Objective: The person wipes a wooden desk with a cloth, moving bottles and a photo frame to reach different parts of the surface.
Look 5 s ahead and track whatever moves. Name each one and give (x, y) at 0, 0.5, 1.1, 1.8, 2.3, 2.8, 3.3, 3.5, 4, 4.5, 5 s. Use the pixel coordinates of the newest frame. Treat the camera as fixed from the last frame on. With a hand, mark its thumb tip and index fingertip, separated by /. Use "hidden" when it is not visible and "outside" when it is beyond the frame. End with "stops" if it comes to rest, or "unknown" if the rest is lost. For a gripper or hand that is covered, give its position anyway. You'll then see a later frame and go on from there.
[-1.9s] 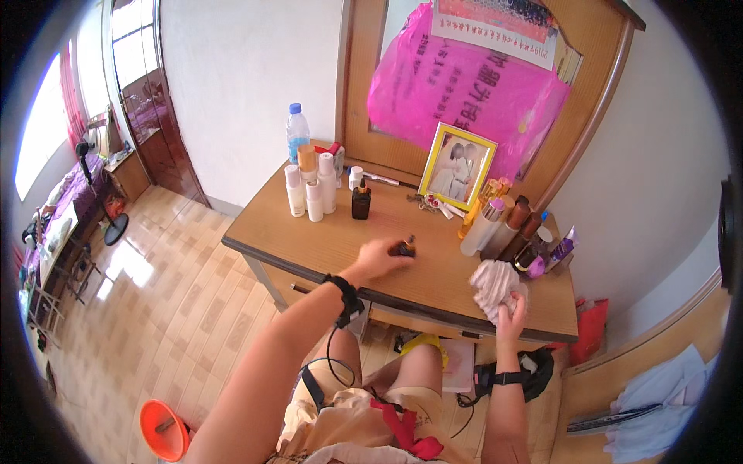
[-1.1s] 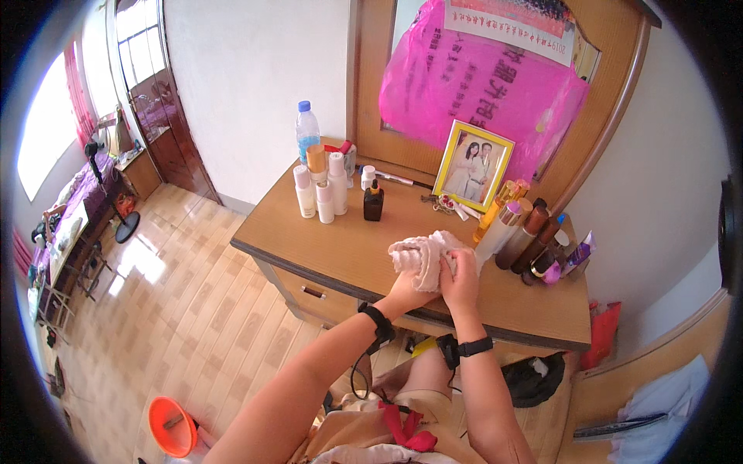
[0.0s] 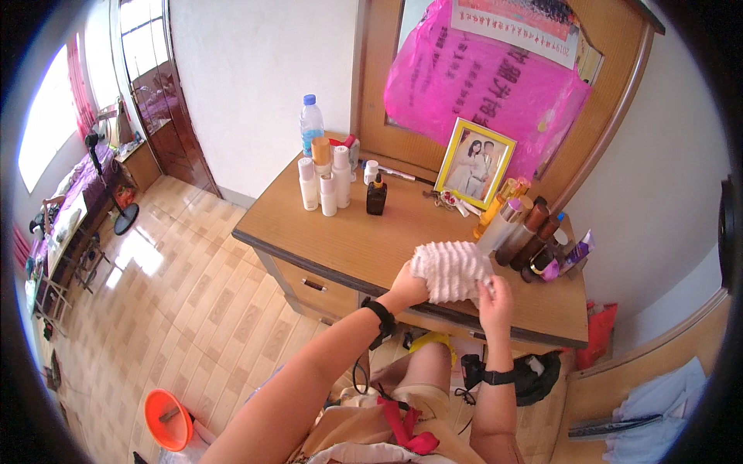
pale pink ribbed cloth: (450, 270) (428, 267) (423, 246) (481, 284) (481, 283) (481, 283) (480, 282) (481, 284) (485, 278) (415, 256) (439, 231)
small dark dropper bottle: hidden hidden hidden (440, 261) (452, 234) (465, 221) stops
larger dark square dropper bottle: (376, 196) (376, 196) (376, 196) (376, 196) (376, 196) (376, 196) (374, 192) (373, 191) (430, 251) (431, 260) (432, 270)
left hand: (441, 282)/(447, 259) (441, 282)/(442, 263) (426, 278)/(426, 273) (442, 275)/(435, 255) (450, 252)/(438, 238) (461, 235)/(451, 228) (406, 201)/(397, 166) (386, 194)/(361, 172) (434, 264)/(425, 239) (429, 281)/(430, 263) (439, 280)/(440, 265)
right hand: (480, 282)/(489, 278) (435, 270)/(459, 246) (430, 239)/(444, 237) (495, 286)/(508, 283) (489, 290)/(502, 290) (490, 292)/(501, 290) (491, 289)/(503, 289) (492, 288)/(504, 289) (501, 277)/(507, 280) (428, 253)/(441, 238) (464, 233)/(456, 228)

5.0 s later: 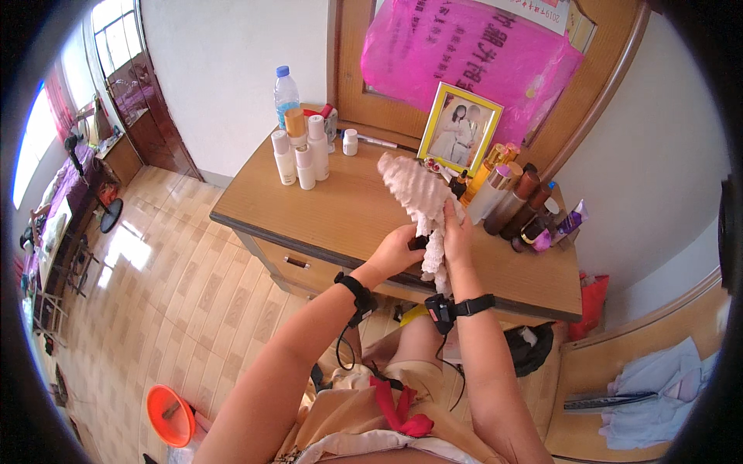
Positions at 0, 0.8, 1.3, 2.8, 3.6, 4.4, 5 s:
pale pink ribbed cloth: (421, 200) (412, 194) (398, 230) (395, 225) (454, 269) (451, 291) (452, 293)
larger dark square dropper bottle: (417, 241) (424, 249) hidden hidden (418, 237) (444, 208) (456, 194)
left hand: (424, 251)/(425, 235) (431, 262)/(425, 231) (417, 260)/(421, 249) (417, 247)/(424, 223) (421, 250)/(424, 221) (438, 226)/(429, 207) (447, 212)/(446, 193)
right hand: (448, 201)/(440, 196) (447, 214)/(459, 193) (420, 237)/(429, 222) (421, 230)/(422, 208) (488, 269)/(487, 262) (495, 264)/(491, 272) (492, 264)/(490, 272)

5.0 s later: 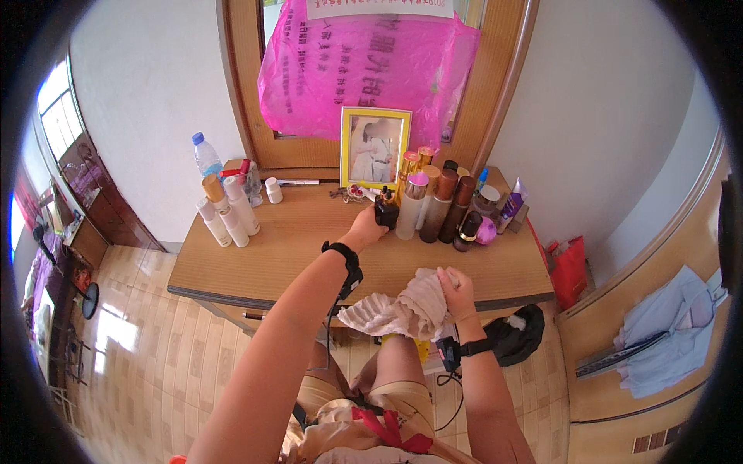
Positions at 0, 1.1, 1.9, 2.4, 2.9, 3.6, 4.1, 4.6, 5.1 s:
pale pink ribbed cloth: (406, 310) (411, 300) (441, 226) (331, 250) (337, 234) (401, 217) (334, 247) (340, 241) (401, 252)
short white bottle with purple top: (234, 226) (242, 224) (360, 246) hidden hidden (368, 253) (364, 252) (360, 252) (357, 251)
left hand: (387, 230)/(382, 211) (262, 226)/(238, 226) (369, 265)/(356, 261) (369, 266)/(361, 244) (360, 273)/(357, 267) (377, 271)/(360, 254) (372, 274)/(364, 249) (371, 273)/(365, 248) (373, 268)/(353, 242)
right hand: (438, 271)/(441, 279) (449, 263)/(446, 269) (491, 221)/(475, 211) (345, 246)/(353, 224) (355, 226)/(363, 221) (423, 221)/(444, 205) (352, 250)/(361, 233) (361, 253)/(377, 234) (419, 260)/(437, 235)

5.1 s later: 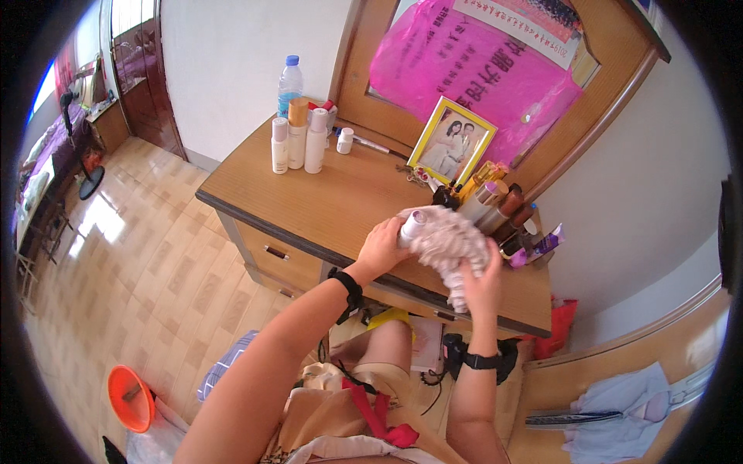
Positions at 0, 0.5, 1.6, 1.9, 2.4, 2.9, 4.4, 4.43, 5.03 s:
pale pink ribbed cloth: (450, 245) (418, 207) (453, 263) (449, 271) (445, 270) (445, 270) (488, 241) (494, 234) (402, 188)
short white bottle with purple top: (410, 229) (401, 241) (411, 229) (405, 200) (431, 184) (444, 182) stops
tall white bottle with purple top: (316, 140) (316, 140) (316, 140) (316, 140) (316, 140) (316, 140) (415, 218) (415, 218) hidden
left hand: (415, 250)/(405, 219) (413, 252)/(410, 232) (413, 250)/(408, 231) (401, 224)/(394, 207) (421, 201)/(419, 191) (372, 139)/(372, 107) (418, 246)/(410, 222) stops
right hand: (465, 258)/(486, 243) (428, 215)/(447, 205) (453, 277)/(467, 259) (446, 283)/(460, 271) (445, 285)/(460, 269) (447, 284)/(461, 271) (491, 246)/(499, 238) (494, 239)/(503, 228) (411, 199)/(427, 182)

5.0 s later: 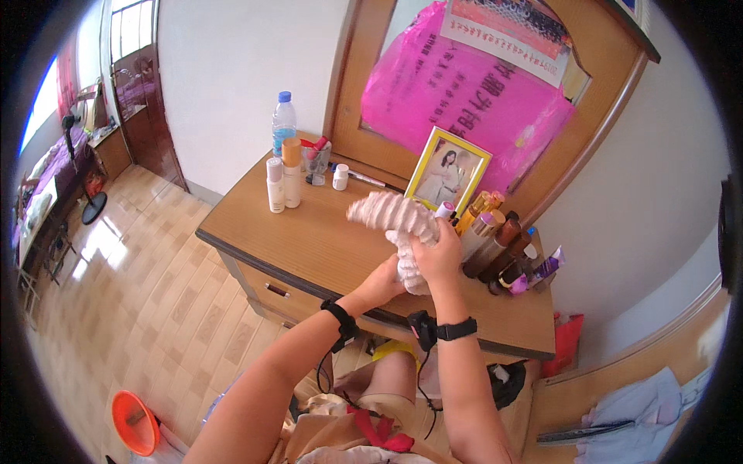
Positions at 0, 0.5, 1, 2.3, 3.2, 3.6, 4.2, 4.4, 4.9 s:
pale pink ribbed cloth: (402, 226) (410, 251) (412, 242) (483, 272) (403, 253) (420, 272) (454, 221) (397, 247) (396, 254)
right hand: (410, 237)/(426, 219) (401, 278)/(419, 261) (424, 240)/(446, 217) (496, 270)/(520, 256) (418, 253)/(433, 233) (426, 291)/(431, 282) (469, 242)/(488, 217) (403, 249)/(415, 229) (414, 267)/(423, 238)

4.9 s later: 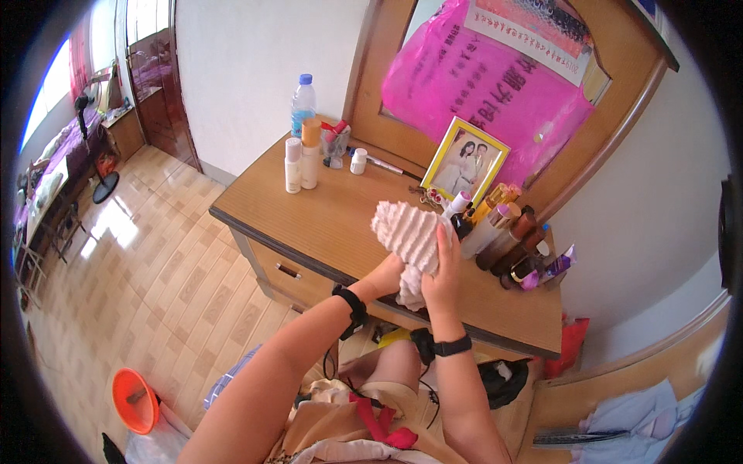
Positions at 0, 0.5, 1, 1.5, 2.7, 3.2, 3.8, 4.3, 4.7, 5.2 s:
pale pink ribbed cloth: (410, 240) (467, 309) (461, 311) (461, 310) (465, 303) (469, 293) (404, 228) (435, 221) (433, 264) (409, 235)
tall white bottle with purple top: (429, 242) (431, 240) (458, 227) (465, 228) (473, 222) stops
medium cream-white bottle with purple top: (293, 166) (293, 166) (293, 166) (293, 166) (293, 169) (390, 218) (405, 227) (417, 235) (427, 240) hidden
left hand: (425, 276)/(429, 240) (430, 268)/(418, 240) (444, 256)/(435, 230) (451, 258)/(441, 203) (301, 177)/(290, 171) (389, 240)/(382, 222) (428, 267)/(430, 246) (425, 269)/(424, 240) (423, 262)/(418, 235) (425, 258)/(430, 236)
right hand: (427, 254)/(439, 225) (482, 319)/(484, 305) (482, 324)/(482, 306) (480, 327)/(481, 306) (483, 317)/(486, 300) (488, 307)/(494, 290) (418, 231)/(427, 215) (447, 224)/(441, 215) (442, 247)/(456, 233) (406, 223)/(422, 219)

